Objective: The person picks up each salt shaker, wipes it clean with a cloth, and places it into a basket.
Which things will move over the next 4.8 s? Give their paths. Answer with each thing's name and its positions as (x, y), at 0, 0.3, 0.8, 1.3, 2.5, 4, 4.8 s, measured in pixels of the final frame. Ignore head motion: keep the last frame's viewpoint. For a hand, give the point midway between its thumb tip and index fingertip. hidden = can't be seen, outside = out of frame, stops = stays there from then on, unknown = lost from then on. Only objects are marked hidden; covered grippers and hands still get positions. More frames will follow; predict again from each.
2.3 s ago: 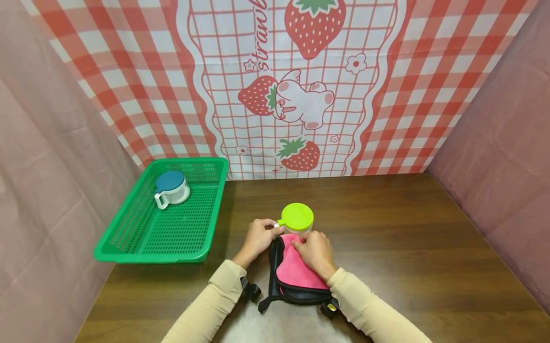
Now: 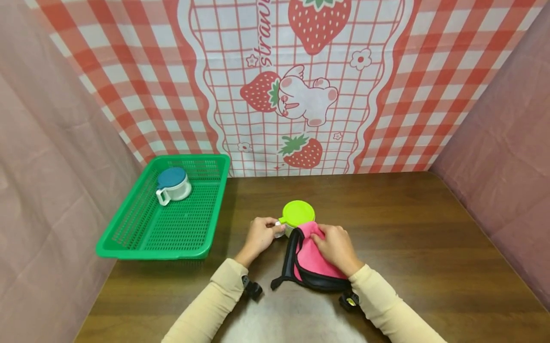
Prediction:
pink cloth with black trim: (315, 258) (306, 266) (300, 267) (310, 265) (340, 238) (336, 221) (333, 231)
right hand: (317, 232) (307, 240) (302, 244) (313, 241) (335, 213) (318, 203) (315, 218)

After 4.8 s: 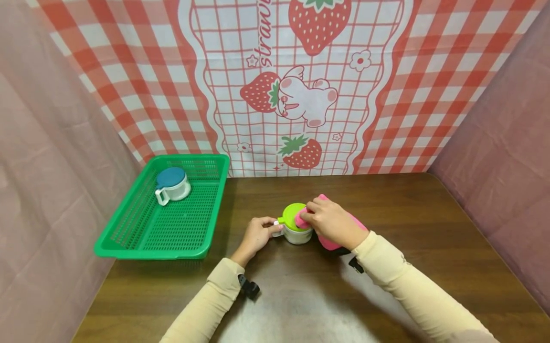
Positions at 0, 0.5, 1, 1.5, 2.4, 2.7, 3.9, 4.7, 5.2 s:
pink cloth with black trim: (332, 232) (338, 227) (335, 219) (330, 216) (316, 199) (324, 197) (336, 206) (331, 209) (319, 207)
right hand: (314, 219) (316, 208) (311, 216) (306, 217) (295, 206) (302, 201) (312, 211) (306, 218) (295, 217)

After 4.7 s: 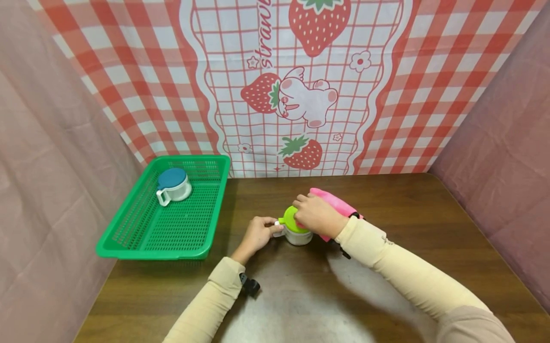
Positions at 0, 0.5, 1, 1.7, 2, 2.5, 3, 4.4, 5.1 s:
pink cloth with black trim: (332, 209) (320, 207) (315, 204) (326, 198) (331, 202) (337, 206) (340, 212) (315, 206) (326, 200)
right hand: (306, 218) (295, 217) (292, 210) (304, 201) (310, 204) (313, 211) (315, 218) (291, 212) (306, 198)

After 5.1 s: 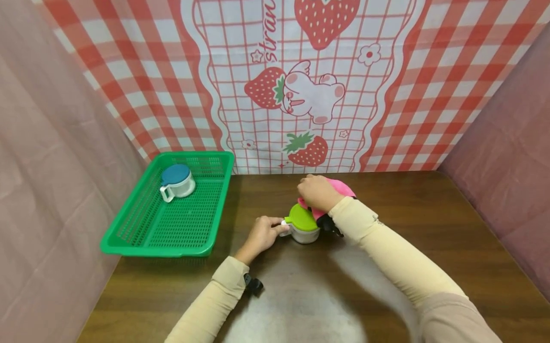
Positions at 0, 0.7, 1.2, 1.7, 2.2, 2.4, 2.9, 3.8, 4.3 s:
pink cloth with black trim: (332, 199) (350, 227) (352, 239) (349, 205) (337, 196) (338, 198) (349, 220) (318, 218) (328, 221)
right hand: (310, 196) (329, 212) (327, 221) (324, 200) (312, 200) (314, 204) (327, 216) (299, 202) (312, 207)

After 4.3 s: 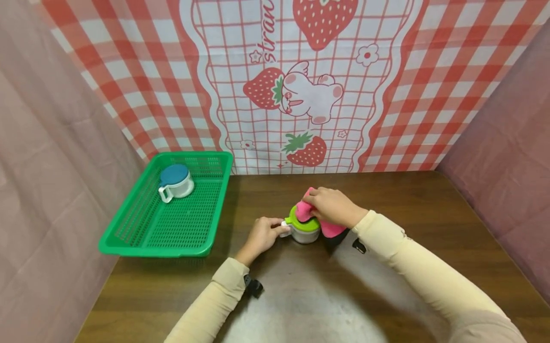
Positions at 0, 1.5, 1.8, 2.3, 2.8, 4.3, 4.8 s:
salt shaker with lime green lid: (303, 225) (305, 223) (305, 222) (305, 222) (305, 222) (291, 212) (281, 202)
pink cloth with black trim: (327, 221) (350, 236) (349, 235) (349, 237) (352, 242) (357, 241) (371, 234)
left hand: (294, 224) (294, 224) (294, 223) (295, 222) (295, 224) (280, 212) (268, 203)
right hand: (311, 207) (344, 215) (350, 211) (360, 215) (364, 222) (368, 218) (382, 212)

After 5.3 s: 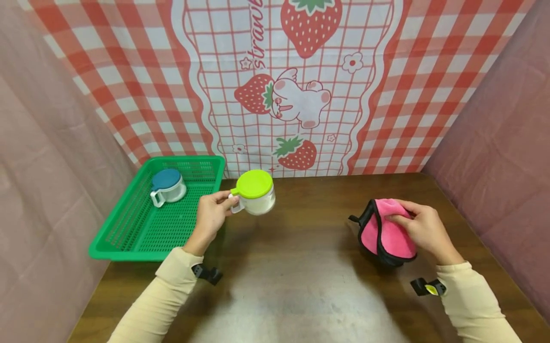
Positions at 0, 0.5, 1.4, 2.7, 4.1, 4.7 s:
salt shaker with lime green lid: (255, 191) (239, 184) (205, 174) (179, 173) (188, 177) (194, 181)
pink cloth with black trim: (386, 232) (409, 235) (425, 242) (394, 249) (398, 246) (399, 245)
left hand: (243, 194) (227, 188) (193, 179) (169, 177) (182, 178) (188, 182)
right hand: (392, 208) (410, 209) (420, 215) (389, 231) (399, 238) (399, 236)

